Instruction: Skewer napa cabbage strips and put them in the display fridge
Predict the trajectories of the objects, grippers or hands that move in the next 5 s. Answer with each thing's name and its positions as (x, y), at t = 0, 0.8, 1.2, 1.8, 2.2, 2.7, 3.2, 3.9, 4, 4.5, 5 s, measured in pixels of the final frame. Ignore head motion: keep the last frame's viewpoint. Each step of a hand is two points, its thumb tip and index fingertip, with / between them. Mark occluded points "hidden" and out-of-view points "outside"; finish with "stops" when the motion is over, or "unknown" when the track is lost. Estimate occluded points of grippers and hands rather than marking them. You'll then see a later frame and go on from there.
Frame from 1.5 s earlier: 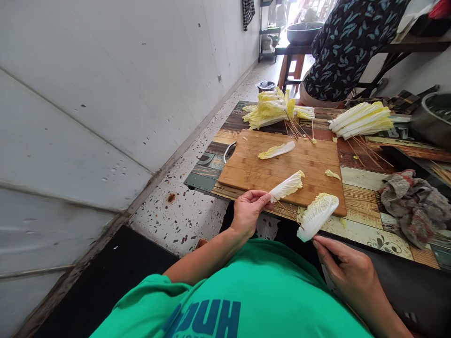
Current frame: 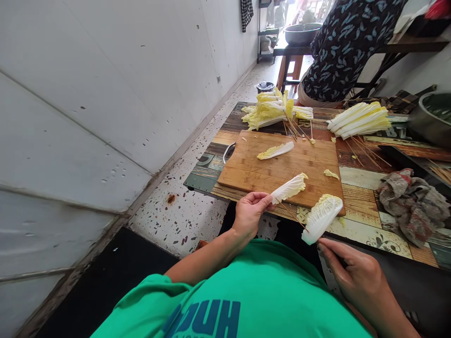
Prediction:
broad napa cabbage leaf: (323, 218) (325, 219) (325, 219) (325, 220) (325, 219) (324, 219) (323, 218) (321, 216) (320, 215) (325, 212) (304, 221)
pale napa cabbage strip: (289, 189) (289, 188) (290, 188) (290, 188) (290, 188) (290, 189) (289, 189) (289, 189) (290, 189) (306, 189) (286, 209)
thin bamboo skewer: (304, 226) (305, 227) (305, 227) (305, 227) (304, 227) (305, 227) (303, 226) (301, 225) (301, 224) (336, 197) (316, 208)
left hand: (276, 197)/(268, 197) (276, 196)/(268, 196) (277, 195)/(271, 194) (277, 195)/(271, 194) (276, 195)/(271, 194) (277, 196)/(271, 195) (277, 196)/(272, 195) (277, 196)/(272, 196) (278, 196)/(273, 196) (283, 186)/(283, 174) (301, 202)/(298, 199)
right hand: (321, 249)/(312, 243) (325, 251)/(315, 245) (323, 250)/(315, 244) (324, 251)/(315, 244) (323, 250)/(314, 243) (322, 249)/(315, 243) (321, 248)/(312, 243) (318, 244)/(310, 239) (317, 243)/(309, 238) (357, 232)/(338, 230) (333, 226)/(320, 233)

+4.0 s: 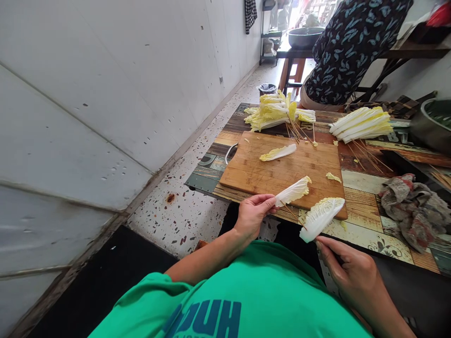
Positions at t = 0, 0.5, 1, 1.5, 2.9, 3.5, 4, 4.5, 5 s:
broad napa cabbage leaf: (322, 218) (329, 215) (307, 224) (299, 228) (321, 211) (344, 205) (331, 214) (322, 217) (325, 218)
pale napa cabbage strip: (292, 192) (310, 192) (290, 212) (283, 214) (321, 198) (344, 193) (330, 202) (320, 204) (324, 205)
narrow napa cabbage strip: (278, 153) (278, 153) (278, 153) (278, 153) (278, 153) (282, 151) (298, 161) (297, 169) (300, 169)
thin bamboo skewer: (303, 227) (340, 201) (320, 211) (306, 211) (324, 189) (365, 186) (347, 193) (332, 191) (335, 194)
left hand: (281, 199)/(276, 198) (288, 188)/(288, 177) (306, 205)/(302, 201) (300, 200)/(293, 203) (307, 206)/(320, 200) (280, 160)/(278, 146) (313, 160)/(306, 160) (324, 159)/(310, 165) (323, 161)/(313, 165)
right hand: (319, 246)/(311, 241) (360, 237)/(341, 234) (337, 229)/(323, 237) (333, 240)/(317, 237) (367, 226)/(342, 221) (389, 234)/(373, 224) (375, 236)/(357, 228) (366, 240)/(350, 229) (371, 241)/(354, 231)

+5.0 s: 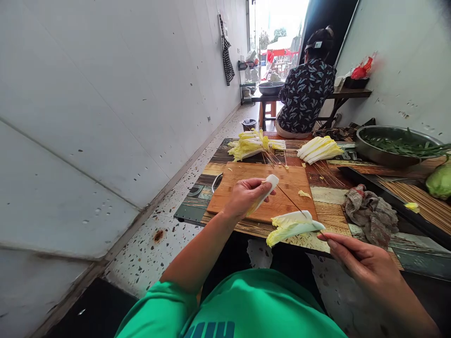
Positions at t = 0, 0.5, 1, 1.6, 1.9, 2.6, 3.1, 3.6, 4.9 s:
broad napa cabbage leaf: (295, 230) (299, 234) (298, 234) (291, 232) (294, 218) (269, 185) (271, 187) stops
pale napa cabbage strip: (292, 219) (295, 222) (293, 222) (290, 218) (291, 206) (263, 180) (264, 182) (267, 179) (267, 179)
narrow napa cabbage strip: (265, 191) (268, 190) (269, 193) (278, 204) (276, 195) (253, 180) (256, 179) (261, 175) (260, 177)
thin bamboo skewer: (298, 207) (301, 211) (300, 212) (297, 210) (301, 202) (271, 199) (271, 200) (273, 199) hidden
left hand: (276, 183)/(275, 187) (279, 189)/(276, 190) (279, 192)/(278, 193) (288, 205)/(289, 202) (276, 194)/(275, 184) (260, 207)/(265, 196) (261, 196)/(265, 196) (270, 196)/(270, 185) (273, 203)/(272, 185)
right hand: (328, 244)/(317, 238) (334, 243)/(321, 240) (334, 240)/(319, 240) (327, 238)/(312, 240) (331, 223)/(318, 222) (276, 203)/(274, 204) (276, 203)/(273, 204) (276, 203)/(275, 207) (276, 202)/(277, 205)

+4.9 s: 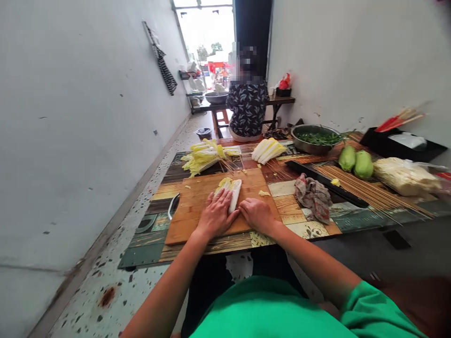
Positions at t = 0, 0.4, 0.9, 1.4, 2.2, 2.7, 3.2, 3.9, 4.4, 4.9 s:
thin bamboo skewer: hidden hidden hidden (234, 210) (244, 214) stops
small yellow cabbage leaf: (335, 182) (335, 182) (335, 182) (335, 182) (335, 182) (335, 182) (335, 182) (335, 182) (337, 184) (349, 168)
left hand: (237, 211)/(233, 193) (235, 208)/(238, 197) (234, 208)/(238, 198) (205, 203)/(207, 186) (221, 236)/(215, 202) unknown
right hand: (240, 209)/(242, 212) (242, 210)/(239, 213) (244, 213)/(238, 211) (243, 215)/(239, 210) (258, 221)/(260, 218) (259, 220)/(259, 218) (260, 220)/(258, 219) (351, 180)/(342, 177) (345, 187)/(340, 187) (352, 174)/(352, 178)

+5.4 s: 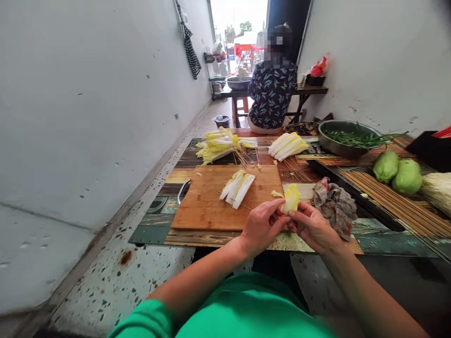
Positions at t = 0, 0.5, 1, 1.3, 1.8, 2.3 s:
small yellow cabbage leaf: (291, 198) (290, 207) (274, 213) (268, 234) (253, 231) (242, 226)
small yellow-white cabbage piece: (364, 195) (364, 195) (364, 195) (364, 195) (371, 197) (363, 186)
left hand: (288, 216)/(286, 200) (287, 221)/(293, 208) (269, 215)/(267, 210) (274, 228)/(263, 224) (261, 222)/(252, 214) (252, 223)/(248, 210)
right hand: (287, 212)/(288, 208) (292, 221)/(289, 214) (360, 179)/(353, 179) (366, 202)/(362, 199) (358, 198)/(365, 200) (367, 188)/(367, 191)

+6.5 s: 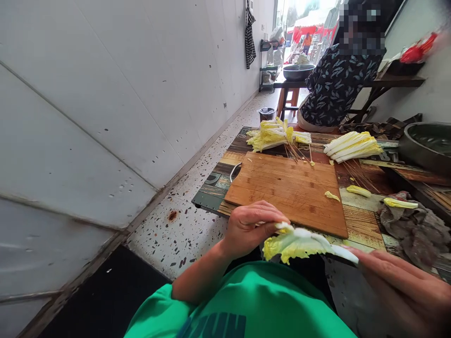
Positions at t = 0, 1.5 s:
broad napa cabbage leaf: (321, 251) (411, 120)
pale napa cabbage strip: (303, 238) (408, 108)
narrow napa cabbage strip: (292, 233) (395, 103)
thin bamboo skewer: (328, 246) (397, 138)
small yellow cabbage leaf: (283, 227) (396, 97)
left hand: (284, 226)/(290, 223) (263, 202)/(262, 198)
right hand: (360, 268)/(339, 249) (396, 148)/(388, 149)

